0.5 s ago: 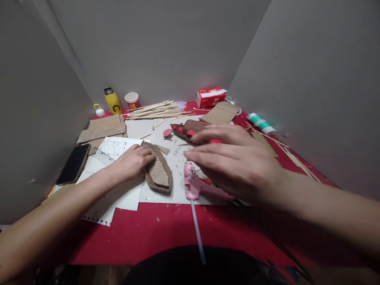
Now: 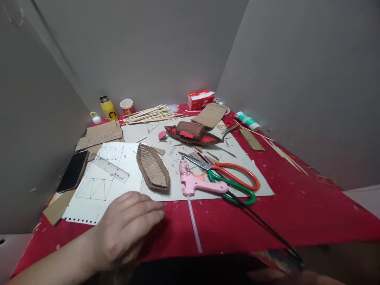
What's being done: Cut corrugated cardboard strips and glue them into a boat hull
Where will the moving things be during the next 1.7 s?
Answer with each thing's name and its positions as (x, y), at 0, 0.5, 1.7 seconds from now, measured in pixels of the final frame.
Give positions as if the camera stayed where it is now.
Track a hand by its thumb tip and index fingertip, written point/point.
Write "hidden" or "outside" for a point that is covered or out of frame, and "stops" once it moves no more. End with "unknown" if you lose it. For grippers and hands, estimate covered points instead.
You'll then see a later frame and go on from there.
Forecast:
left hand: (143, 223)/(164, 213) (134, 192)/(148, 181) (154, 182)/(160, 181)

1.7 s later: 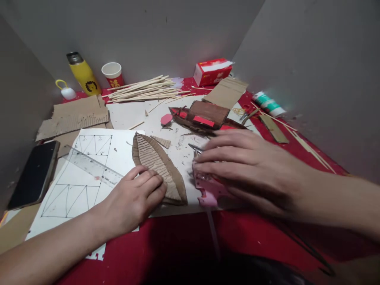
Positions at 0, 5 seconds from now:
unpainted corrugated cardboard boat hull: (159, 168) (155, 178)
left hand: (160, 195)/(167, 190) (175, 193)/(186, 182)

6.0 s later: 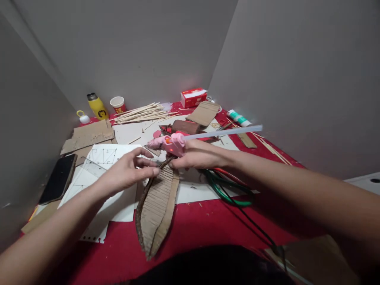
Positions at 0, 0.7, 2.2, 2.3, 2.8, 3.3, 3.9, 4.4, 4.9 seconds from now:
unpainted corrugated cardboard boat hull: (157, 206) (168, 197) (174, 197) (175, 198) (176, 192) (173, 198) (172, 198) (166, 200) (165, 204)
pink hot glue gun: (171, 144) (181, 146) hidden hidden (204, 147) (202, 148) (187, 162) (175, 173) (175, 173)
left hand: (160, 168)/(153, 160) (155, 171)/(155, 165) (169, 185)/(170, 178) (169, 186)/(169, 181) (160, 177)/(164, 169) (161, 163)/(160, 165) (156, 165)/(154, 156) (157, 168)/(156, 169) (157, 172)/(158, 173)

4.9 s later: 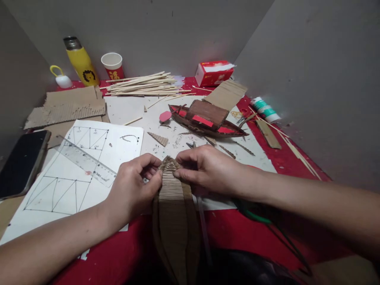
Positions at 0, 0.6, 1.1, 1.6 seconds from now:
unpainted corrugated cardboard boat hull: (175, 220) (172, 219) (170, 221) (154, 193)
left hand: (164, 171)/(165, 173) (162, 171)/(163, 173) (162, 174)/(165, 176) (133, 157)/(135, 152)
right hand: (178, 172)/(187, 179) (182, 168)/(173, 157) (173, 170)/(174, 170) (209, 190)/(195, 173)

